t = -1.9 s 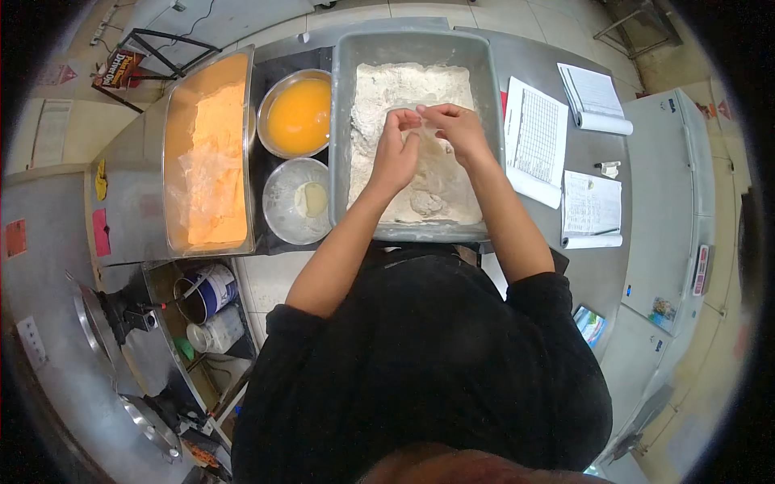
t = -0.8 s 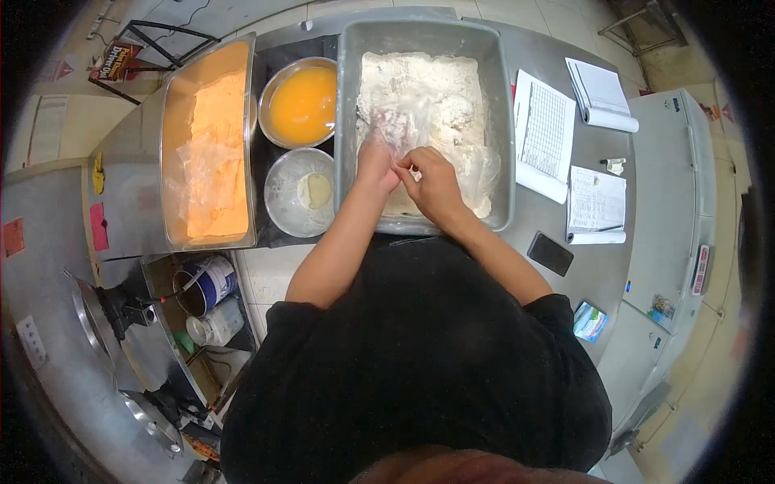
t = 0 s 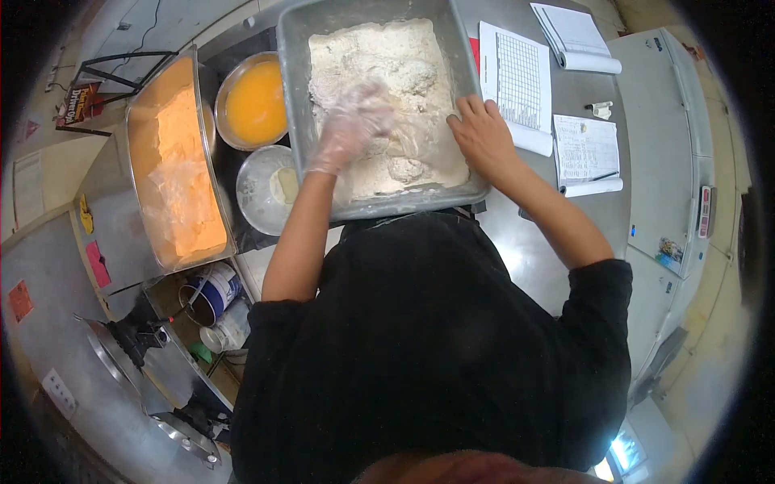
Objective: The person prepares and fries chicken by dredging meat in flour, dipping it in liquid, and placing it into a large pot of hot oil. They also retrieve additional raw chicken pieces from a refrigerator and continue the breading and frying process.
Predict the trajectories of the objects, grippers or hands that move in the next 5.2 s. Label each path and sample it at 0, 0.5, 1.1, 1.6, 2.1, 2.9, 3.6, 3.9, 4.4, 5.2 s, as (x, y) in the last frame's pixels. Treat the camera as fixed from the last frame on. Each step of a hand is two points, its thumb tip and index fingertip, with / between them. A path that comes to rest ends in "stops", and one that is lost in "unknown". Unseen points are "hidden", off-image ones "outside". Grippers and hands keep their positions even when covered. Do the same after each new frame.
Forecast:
left hand: (396, 114)/(383, 92) (420, 124)/(409, 111) (439, 164)/(436, 154) (338, 135)/(315, 114) (346, 98)/(319, 74) (325, 63)/(326, 56) (351, 99)/(345, 94) (353, 111)/(345, 102) (350, 107)/(341, 102) (359, 107)/(345, 105)
right hand: (462, 129)/(462, 126) (444, 138)/(437, 119) (464, 79)/(417, 74) (366, 112)/(359, 106) (379, 70)/(381, 61) (400, 58)/(400, 54) (373, 23)/(381, 18) (387, 58)/(389, 54) (367, 92)/(366, 78) (407, 81)/(405, 72)

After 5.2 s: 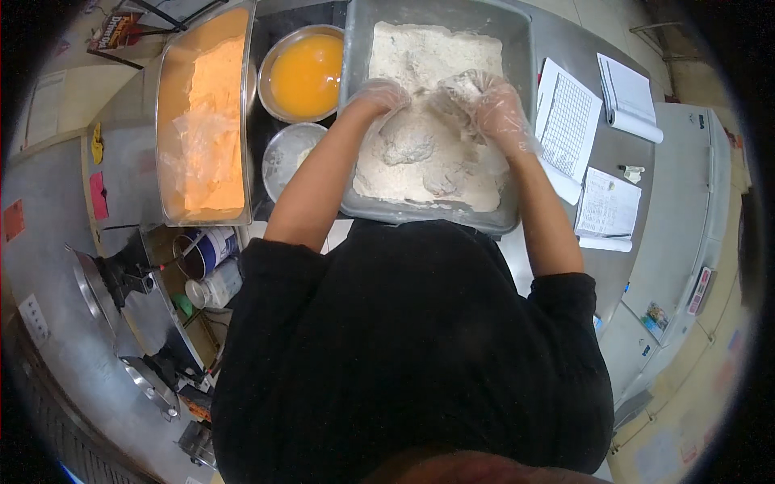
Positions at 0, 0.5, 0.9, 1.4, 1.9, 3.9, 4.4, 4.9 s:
bunch of floured chicken pieces: (460, 94) (450, 129) (455, 125) (481, 143) (481, 153) (472, 152) (472, 151) (475, 145)
left hand: (411, 108)/(397, 100) (407, 88)/(412, 79) (429, 103)/(431, 92) (434, 77)/(428, 66) (418, 118)/(411, 91) (433, 97)/(418, 77) (440, 93)/(426, 83) (429, 104)/(410, 90)
right hand: (467, 98)/(468, 89) (455, 125)/(452, 99) (457, 128)/(473, 113) (485, 142)/(501, 138) (481, 154)/(499, 145) (471, 154)/(491, 152) (470, 155)/(486, 147) (471, 146)/(488, 140)

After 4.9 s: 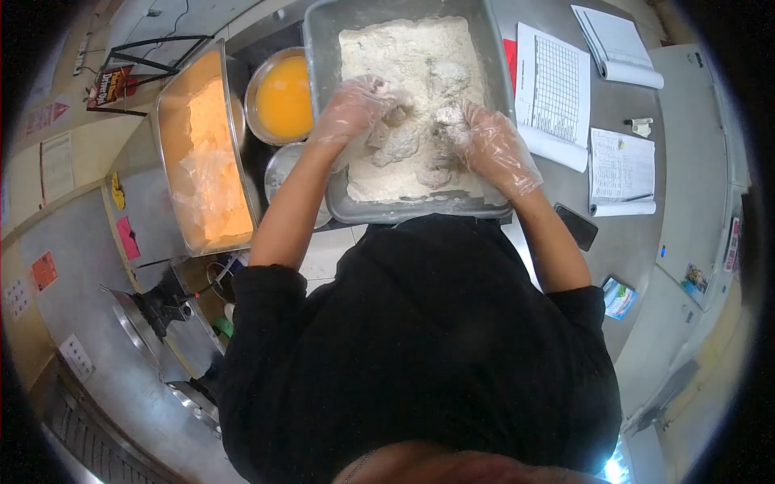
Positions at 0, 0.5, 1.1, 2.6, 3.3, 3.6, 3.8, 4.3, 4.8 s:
bunch of floured chicken pieces: (451, 131) (450, 129) (448, 120) (437, 84) (427, 67) (426, 49) (420, 55) (184, 339) (161, 406)
bunch of floured chicken pieces: (390, 109) (395, 98) (413, 85) (388, 85) (387, 82) (381, 75) (364, 90) (209, 353) (185, 423)
left hand: (398, 100)/(380, 91) (410, 89)/(392, 72) (419, 83)/(417, 70) (389, 85)/(381, 73) (395, 77)/(384, 74) (388, 70)/(367, 73) (372, 78)/(348, 79) (197, 357)/(192, 339) (164, 427)/(167, 421)
right hand: (444, 133)/(465, 122) (442, 131)/(465, 115) (454, 127)/(466, 111) (444, 86)/(454, 72) (430, 57)/(434, 57) (417, 48)/(427, 30) (423, 41)/(434, 38) (162, 355)/(148, 308) (146, 424)/(142, 413)

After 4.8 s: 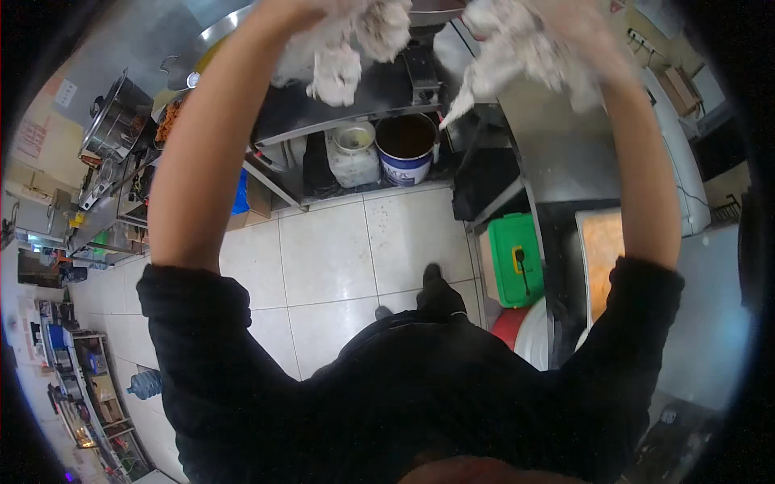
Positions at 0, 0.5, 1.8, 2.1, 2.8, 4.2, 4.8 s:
bunch of floured chicken pieces: (509, 51) outside hidden hidden hidden hidden hidden
bunch of floured chicken pieces: (354, 46) outside hidden hidden hidden hidden hidden
floured chicken pieces: hidden hidden hidden hidden (577, 432) (574, 423) (561, 420)
left hand: outside/(409, 4) outside outside (372, 55)/(384, 40) (589, 414)/(601, 401) (601, 402)/(601, 396) (588, 409)/(592, 404)
right hand: outside outside outside (430, 63)/(437, 41) (594, 429)/(590, 422) (571, 430)/(569, 430) (554, 426)/(559, 423)

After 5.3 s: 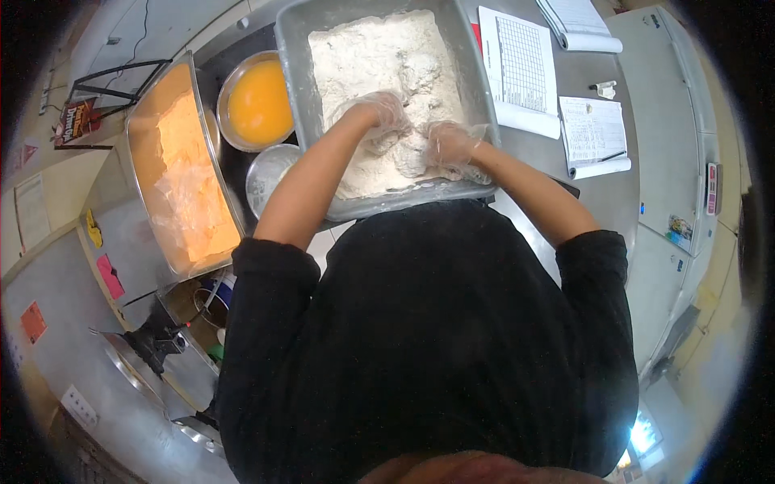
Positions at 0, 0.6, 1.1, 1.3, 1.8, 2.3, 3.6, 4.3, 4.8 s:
floured chicken pieces: (415, 154) (436, 138) (433, 136) (432, 128) (430, 120) (424, 122) (420, 89) (408, 75) (373, 62)
floured chicken pieces: (385, 131) hidden hidden hidden (409, 74) (378, 78) (394, 61) (366, 92) (385, 123)
left hand: (402, 133)/(392, 120) (406, 96)/(390, 90) (362, 110)/(361, 102) (366, 116)/(363, 107) (416, 84)/(394, 77) (360, 87)/(352, 77) (416, 51)/(399, 50) (362, 81)/(348, 87) (376, 93)/(382, 100)
right hand: (425, 156)/(433, 143) (427, 125)/(440, 118) (437, 119)/(435, 107) (442, 119)/(441, 109) (443, 133)/(441, 113) (443, 138)/(445, 125) (425, 97)/(434, 85) (419, 76)/(424, 75) (379, 60)/(387, 59)

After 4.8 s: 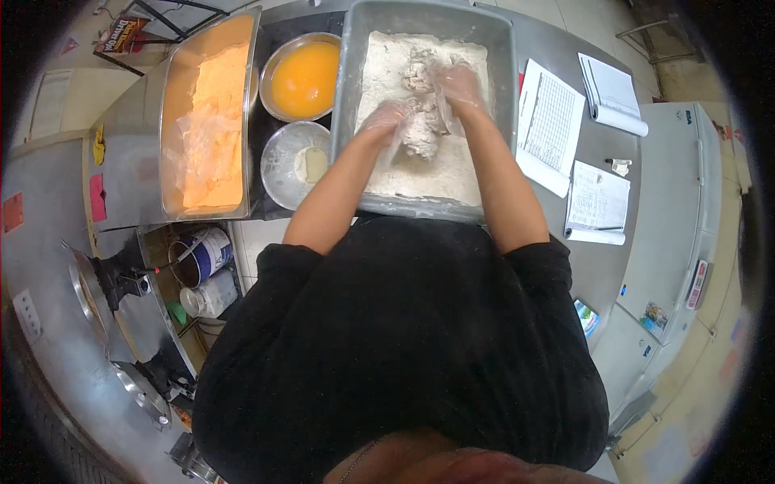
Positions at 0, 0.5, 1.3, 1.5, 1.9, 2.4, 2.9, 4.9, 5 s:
floured chicken pieces: (426, 75) (441, 99) (445, 99) (451, 87) (448, 87) (347, 74) (76, 322) hidden hidden
floured chicken pieces: (418, 133) (426, 132) (426, 137) (418, 131) (407, 113) (270, 224) (112, 397) hidden hidden
left hand: (420, 103)/(422, 112) (432, 107)/(440, 111) (419, 106)/(430, 111) (422, 107)/(415, 117) (412, 98)/(406, 105) (245, 193)/(255, 175) (104, 388)/(99, 376) (79, 361)/(77, 354) (89, 361)/(85, 352)
right hand: (432, 75)/(439, 77) (442, 104)/(447, 108) (450, 104)/(454, 106) (457, 91)/(468, 96) (445, 87)/(468, 82) (362, 62)/(327, 25) (64, 340)/(64, 328) (82, 330)/(81, 324) (90, 334)/(89, 327)

